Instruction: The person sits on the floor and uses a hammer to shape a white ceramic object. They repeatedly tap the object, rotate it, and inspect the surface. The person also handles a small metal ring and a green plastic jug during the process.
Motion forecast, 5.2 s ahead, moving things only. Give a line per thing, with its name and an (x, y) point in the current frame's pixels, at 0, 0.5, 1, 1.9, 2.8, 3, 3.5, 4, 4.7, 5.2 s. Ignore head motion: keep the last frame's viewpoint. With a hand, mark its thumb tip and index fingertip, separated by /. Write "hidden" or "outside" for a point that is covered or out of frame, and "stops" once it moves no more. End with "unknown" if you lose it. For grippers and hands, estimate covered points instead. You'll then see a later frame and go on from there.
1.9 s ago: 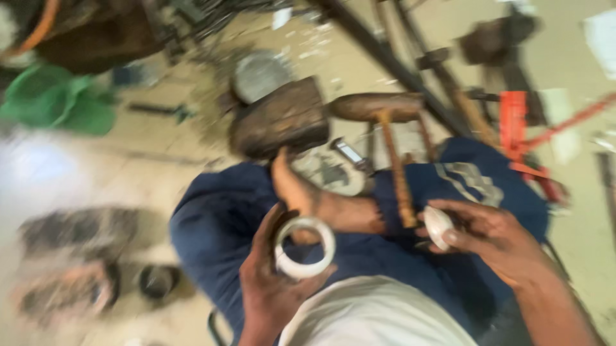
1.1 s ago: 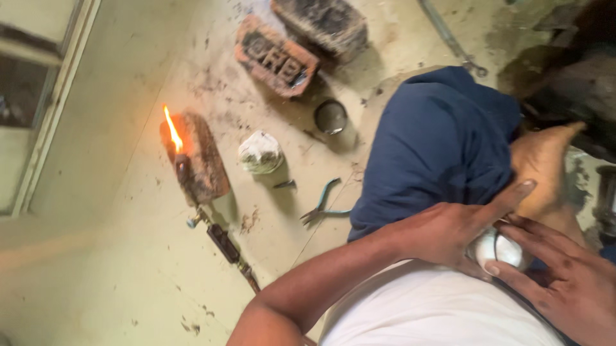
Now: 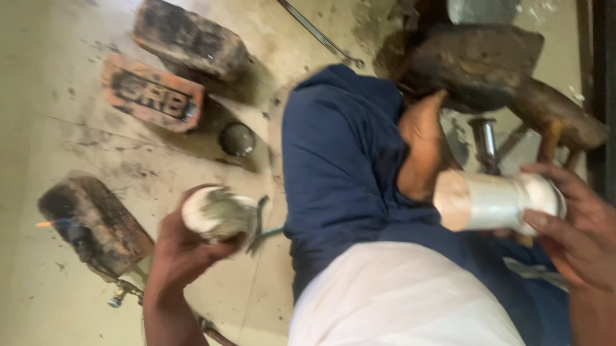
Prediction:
white hollow vase-shaped body: (487, 202) (404, 219) (373, 208) (386, 216) (382, 214) (385, 217) (397, 219) (391, 220) stops
white dome cap: (552, 203) (452, 216) (419, 201) (431, 225) (435, 225) (437, 224) (476, 220) (430, 228) (428, 228) (436, 228)
rough white bell-shaped mould: (219, 215) (353, 218) (327, 214) (346, 202) (343, 202) (353, 209) (364, 209) stops
left hand: (239, 245)/(221, 199) (354, 257)/(357, 186) (344, 251)/(331, 175) (341, 178)/(359, 159) (335, 180)/(360, 161) (344, 182)/(375, 167) (358, 184)/(391, 175) (361, 185)/(395, 181) stops
right hand: (526, 217)/(525, 174) (424, 245)/(420, 195) (396, 226)/(390, 182) (395, 246)/(391, 205) (405, 265)/(409, 186) (422, 260)/(435, 188) (462, 246)/(475, 191) (420, 259)/(436, 207) (423, 256)/(464, 191) (431, 255)/(483, 189)

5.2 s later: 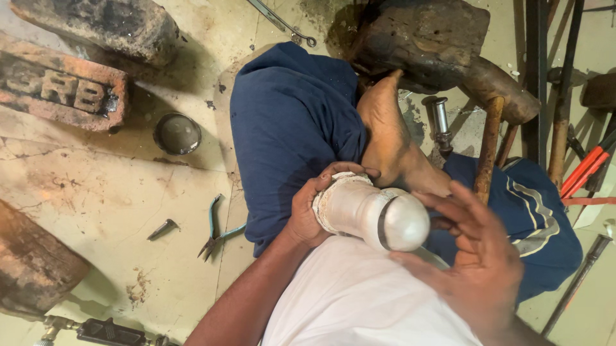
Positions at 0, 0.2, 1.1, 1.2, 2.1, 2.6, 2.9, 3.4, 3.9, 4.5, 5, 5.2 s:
white hollow vase-shaped body: (356, 210) (368, 214) (358, 211) (357, 210) (358, 209) (359, 208) (367, 207) (388, 206) stops
white dome cap: (406, 223) (479, 201) (405, 227) (404, 225) (406, 225) (408, 224) (414, 218) (434, 210) (435, 211) (435, 212) stops
rough white bell-shaped mould: (329, 200) (330, 199) (329, 199) (330, 199) (331, 198) (330, 198) (334, 199) (346, 200) stops
left hand: (326, 174)/(363, 168) (327, 173)/(363, 168) (329, 172)/(363, 168) (329, 174)/(362, 168) (330, 174)/(363, 169) (330, 173)/(362, 169) (334, 174)/(361, 168) (341, 170)/(363, 168) (347, 172)/(363, 168) (350, 176)/(364, 168) (363, 198)/(359, 166) (368, 209)/(359, 162)
right hand: (400, 253)/(459, 182) (462, 228)/(532, 168) (398, 259)/(453, 188) (398, 258)/(453, 188) (400, 255)/(455, 188) (398, 252)/(444, 189) (406, 246)/(439, 189) (430, 233)/(431, 198) (431, 234)/(432, 200) (426, 237)/(428, 197) (390, 242)/(398, 190) (389, 235)/(401, 192)

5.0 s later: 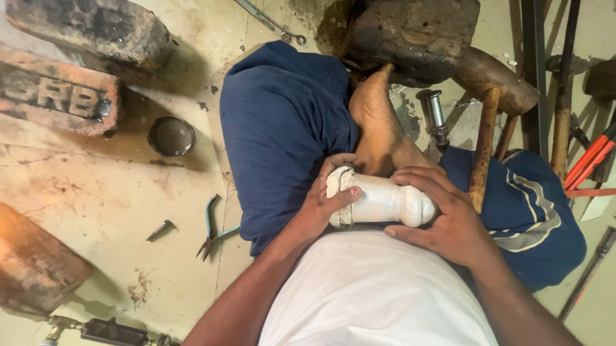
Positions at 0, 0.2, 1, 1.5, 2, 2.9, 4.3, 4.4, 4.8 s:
white hollow vase-shaped body: (384, 202) (386, 199) (393, 228) (421, 216) (407, 195) (396, 207) (386, 200) stops
white dome cap: (426, 208) (428, 204) (442, 239) (468, 227) (453, 208) (440, 208) (403, 168) (394, 171) (390, 165)
rough white bell-shaped mould: (340, 195) (341, 194) (327, 215) (146, 215) (115, 160) (131, 149) stops
left hand: (358, 190)/(354, 157) (364, 201)/(354, 154) (360, 216)/(347, 166) (135, 217)/(76, 210) (103, 158)/(62, 178) (227, 153)/(181, 117) (394, 193)/(388, 149) (394, 192)/(387, 149) (388, 176)/(386, 145)
right hand: (387, 233)/(393, 181) (386, 226)/(396, 182) (397, 253)/(412, 208) (430, 234)/(438, 199) (417, 215)/(431, 183) (406, 233)/(402, 175) (413, 193)/(416, 160) (411, 192)/(414, 163) (420, 187)/(415, 156)

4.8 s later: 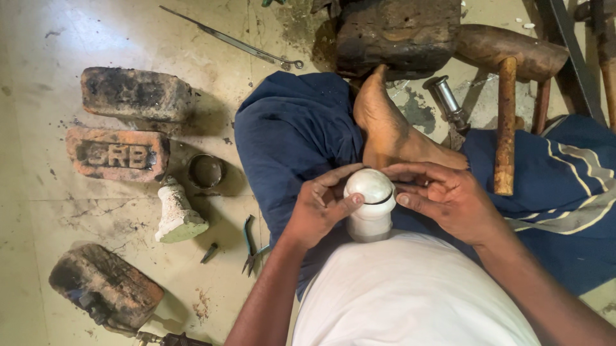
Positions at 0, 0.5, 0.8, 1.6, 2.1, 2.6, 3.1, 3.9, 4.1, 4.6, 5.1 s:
white hollow vase-shaped body: (370, 219) (370, 219) (369, 220) (370, 219) (368, 218) (368, 217) (356, 204) (350, 182) stops
white dome cap: (369, 185) (370, 188) (370, 188) (370, 188) (367, 189) (378, 180) (418, 150) (405, 195) (404, 195) (394, 184) (398, 188)
left hand: (364, 199)/(362, 168) (367, 210)/(364, 169) (367, 208)/(362, 168) (365, 209)/(364, 170) (364, 208)/(360, 173) (375, 194)/(361, 160) (361, 188)/(353, 159) (396, 216)/(388, 160) (396, 224)/(391, 164) (386, 200)/(383, 185) (382, 193)/(395, 189)
right hand: (403, 200)/(392, 170) (401, 198)/(392, 174) (398, 197)/(388, 174) (399, 198)/(390, 177) (398, 197)/(387, 176) (393, 189)/(381, 164) (439, 154)/(427, 144) (435, 206)/(427, 182) (436, 206)/(427, 182) (435, 184)/(410, 197) (429, 190)/(417, 183)

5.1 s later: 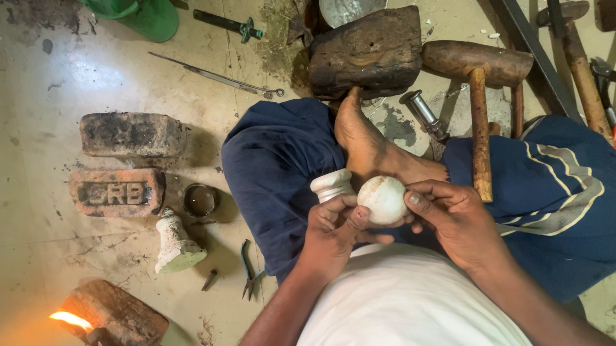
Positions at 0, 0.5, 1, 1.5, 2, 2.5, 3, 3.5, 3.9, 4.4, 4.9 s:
white hollow vase-shaped body: (336, 193) (334, 194) (335, 196) (337, 194) (338, 189) (334, 196) (325, 209) stops
white dome cap: (382, 200) (385, 200) (385, 202) (388, 208) (333, 217) (314, 219) (252, 172) (224, 137) (227, 141) (231, 135) (227, 140)
wooden mallet: (477, 76) (477, 76) (477, 76) (477, 76) (480, 75) (522, 74) hidden hidden hidden hidden hidden
shiny steel cylindrical stake: (424, 114) (424, 114) (424, 114) (424, 114) (424, 114) (424, 114) (424, 114) (424, 114) (401, 121) (475, 82) (447, 81)
left hand: (364, 207)/(378, 202) (364, 209)/(378, 202) (371, 217)/(381, 205) (390, 239)/(388, 213) (351, 215)/(335, 207) (323, 217)/(321, 197) (265, 164)/(256, 148) (235, 127)/(218, 114) (237, 129)/(222, 117) (240, 124)/(224, 116) (230, 125)/(226, 123)
right hand: (413, 200)/(402, 194) (419, 200)/(408, 193) (419, 201)/(407, 193) (414, 202)/(402, 196) (465, 154)/(491, 123) (529, 158)/(541, 119) outside (589, 168)/(602, 160) (406, 139)/(411, 116) (454, 122)/(474, 101) (424, 150)/(429, 131)

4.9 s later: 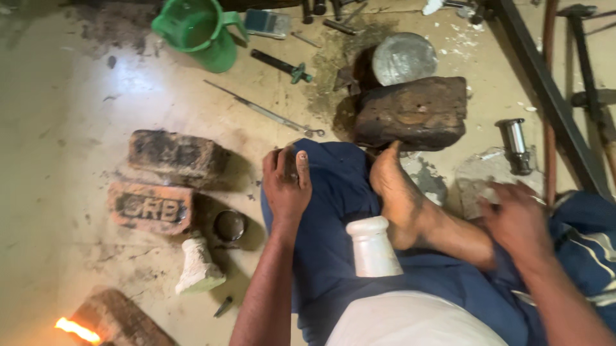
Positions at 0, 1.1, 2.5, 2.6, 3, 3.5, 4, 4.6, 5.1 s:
white hollow vase-shaped body: (373, 248) (373, 248) (558, 153) (551, 151) (533, 153) (536, 137) stops
white dome cap: (293, 167) (306, 240) (300, 235) (299, 234) (293, 186) (292, 189) (291, 186) stops
dark wooden block: (411, 114) (411, 114) (411, 114) (411, 114) (411, 114) (396, 113) (409, 110) (487, 62) (497, 43)
left hand: (300, 155)/(293, 151) (276, 224)/(312, 213) (297, 218)/(310, 207) (297, 214)/(307, 205) (296, 177)/(286, 161) (298, 177)/(289, 165) (296, 176)/(288, 163) (296, 175)/(288, 163) (296, 171)/(288, 158)
right hand: (475, 201)/(482, 183) (381, 202)/(379, 189) (566, 160)/(568, 138) (550, 167)/(563, 138) (527, 174)/(564, 133) (403, 149)/(380, 85) (412, 157)/(424, 87) (479, 84)/(511, 10) (355, 43)/(369, 17)

